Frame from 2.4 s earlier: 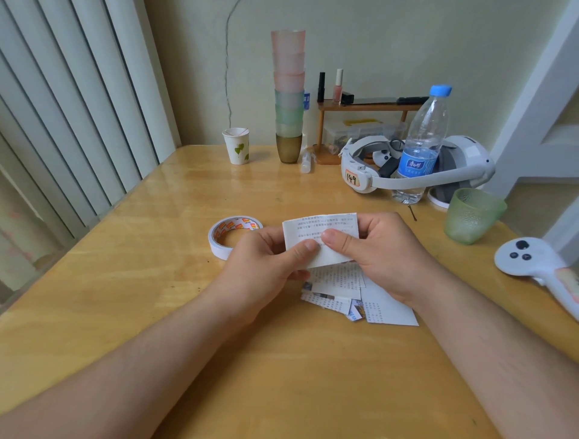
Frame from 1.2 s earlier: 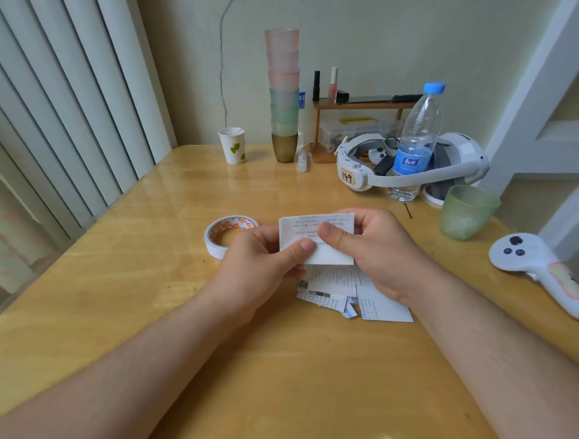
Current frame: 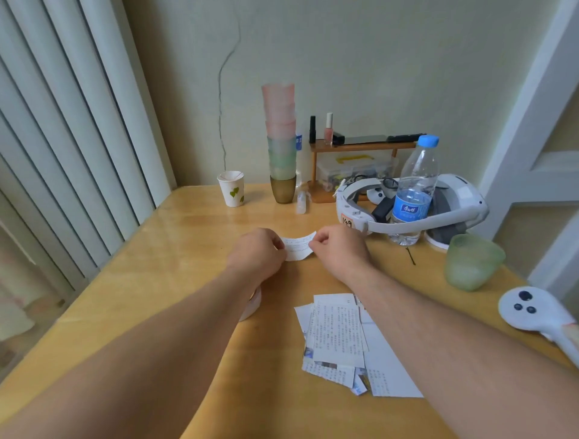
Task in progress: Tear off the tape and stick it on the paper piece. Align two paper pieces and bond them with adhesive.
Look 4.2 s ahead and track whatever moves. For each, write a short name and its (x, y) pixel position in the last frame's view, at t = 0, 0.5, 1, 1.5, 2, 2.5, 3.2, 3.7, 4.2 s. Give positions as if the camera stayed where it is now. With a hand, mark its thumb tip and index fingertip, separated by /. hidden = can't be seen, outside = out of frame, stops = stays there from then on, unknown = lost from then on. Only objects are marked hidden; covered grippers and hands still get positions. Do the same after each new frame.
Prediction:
small printed paper slip: (298, 247) (299, 249) (295, 263) stops
white tape roll: (251, 304) (251, 304) (251, 304) (248, 304) (274, 298) (272, 301) (265, 300) (261, 302) (260, 305)
left hand: (280, 249)/(281, 248) (279, 251)/(283, 250) (254, 281)/(267, 279) (252, 315)/(255, 305) (279, 314)/(282, 310) (281, 317)/(279, 314) (277, 306)/(274, 292) (279, 306)/(281, 298) (276, 303)/(282, 294)
right hand: (314, 241)/(312, 246) (316, 251)/(318, 257) (317, 278)/(311, 278) (316, 295)/(306, 295) (295, 297)/(292, 268) (287, 305)/(290, 297) (288, 299)/(287, 287) (286, 302)/(287, 302) (288, 301)/(285, 294)

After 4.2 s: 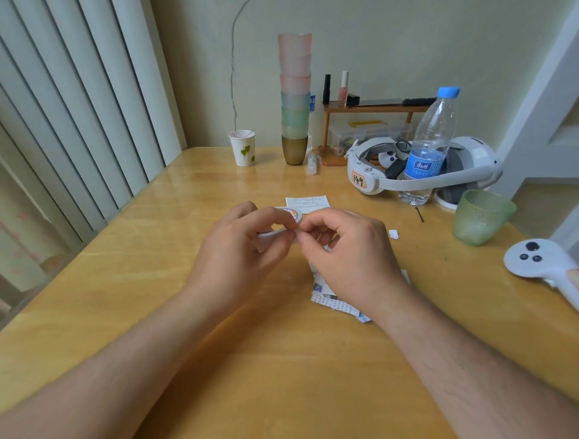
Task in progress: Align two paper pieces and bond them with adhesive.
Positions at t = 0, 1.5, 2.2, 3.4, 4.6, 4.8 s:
white tape roll: (277, 226) (274, 232) (267, 231) (249, 251) hidden hidden
small piece of double-sided tape: hidden hidden hidden (298, 226) (288, 205) (291, 205)
left hand: (290, 235)/(296, 225) (292, 221)/(291, 227) (289, 221)/(288, 225) (270, 221)/(275, 224) (278, 216)/(297, 208) (279, 217)/(296, 210)
right hand: (301, 234)/(298, 227) (309, 223)/(302, 229) (313, 222)/(302, 232) (304, 248)/(299, 224) (304, 237)/(287, 204) (305, 236)/(293, 202)

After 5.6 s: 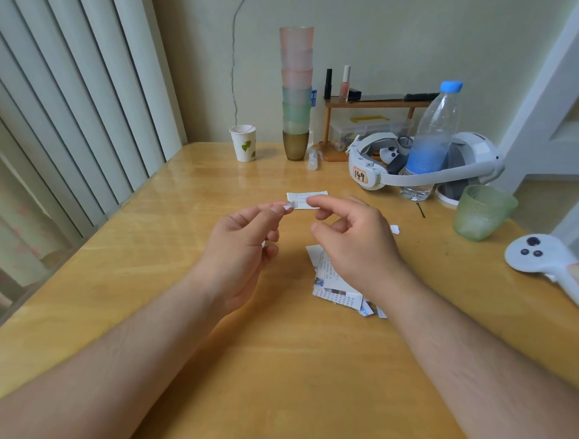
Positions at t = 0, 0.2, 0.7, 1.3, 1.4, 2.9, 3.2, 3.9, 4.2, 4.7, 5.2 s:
small piece of double-sided tape: (289, 207) (298, 210) (318, 215) (313, 214) (313, 214) hidden hidden hidden hidden hidden hidden
left hand: (283, 211)/(295, 212) (274, 208)/(302, 215) (273, 200)/(318, 221) (265, 192)/(319, 220) (265, 192)/(320, 219) unknown
right hand: (316, 223)/(303, 199) (310, 212)/(307, 203) (306, 220)/(303, 218) (333, 200)/(326, 196) (338, 204)/(338, 203) (330, 212)/(328, 221) (321, 212)/(320, 215) (328, 214)/(327, 221) (319, 208)/(318, 209) (326, 207)/(324, 215) (320, 206)/(318, 204)

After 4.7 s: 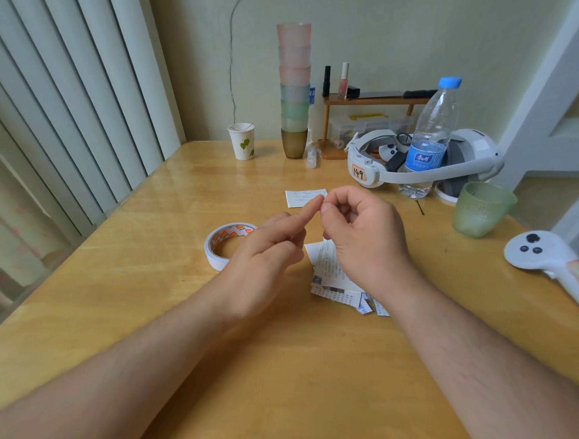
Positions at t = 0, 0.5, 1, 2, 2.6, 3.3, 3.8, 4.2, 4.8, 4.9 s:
small piece of double-sided tape: hidden hidden hidden (310, 200) (318, 203) (318, 206) (318, 210) (320, 207) (311, 209) (309, 207)
left hand: (294, 250)/(324, 199) (289, 248)/(318, 196) (287, 249)/(324, 199) (279, 238)/(318, 205) (278, 240)/(316, 207) (283, 244)/(323, 214) (282, 244)/(322, 210) (282, 245)/(321, 210) (282, 237)/(319, 215) (280, 231)/(316, 214)
right hand: (324, 205)/(322, 212) (318, 204)/(316, 202) (320, 205)/(316, 212) (318, 201)/(312, 213) (314, 208)/(312, 215) (315, 212)/(315, 213) (317, 211)/(315, 216) (317, 212)/(317, 212) (312, 216)/(316, 211) (310, 220)/(313, 217)

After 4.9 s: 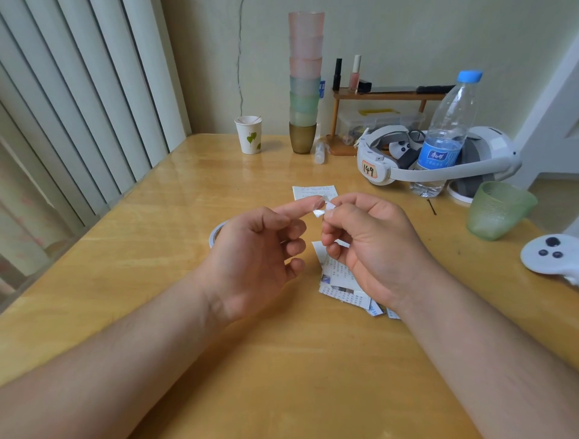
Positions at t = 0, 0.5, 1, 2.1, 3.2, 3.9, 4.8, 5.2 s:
small piece of double-sided tape: (320, 203) (314, 198) (329, 212) (324, 210) hidden hidden hidden hidden
white tape backing scrap: (324, 210) (322, 217) (413, 207) hidden hidden hidden hidden hidden
paper piece with dense printed text: (340, 272) (340, 272) (340, 272) (360, 263) (355, 221) (360, 220) (368, 215) (370, 213)
left hand: (289, 228)/(328, 210) (289, 219)/(323, 204) (307, 234)/(335, 219) (311, 233)/(334, 213) (320, 236)/(342, 203) (341, 247)/(344, 217) (339, 242)/(348, 199) (339, 243)/(348, 189)
right hand: (322, 216)/(325, 213) (320, 222)/(326, 223) (416, 206)/(411, 211) (345, 274)/(349, 240) (357, 219)/(344, 212) (370, 211)/(340, 213) (370, 203)/(348, 204) (369, 205)/(345, 206)

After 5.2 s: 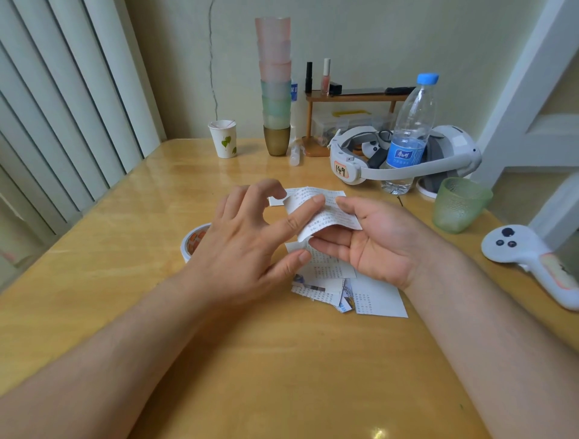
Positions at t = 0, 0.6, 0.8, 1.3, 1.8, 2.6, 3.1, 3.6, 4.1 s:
left hand: (306, 243)/(312, 191) (283, 207)/(288, 192) (273, 203)/(287, 196) (302, 233)/(304, 204) (317, 246)/(315, 197) (310, 247)/(302, 177) (306, 242)/(322, 208) (313, 245)/(324, 202) (287, 221)/(318, 200)
right hand: (335, 204)/(312, 207) (339, 203)/(321, 206) (338, 205)/(319, 208) (331, 207)/(311, 211) (333, 201)/(317, 205) (326, 197)/(307, 201) (330, 199)/(313, 203) (335, 198)/(318, 202) (324, 196)/(316, 195)

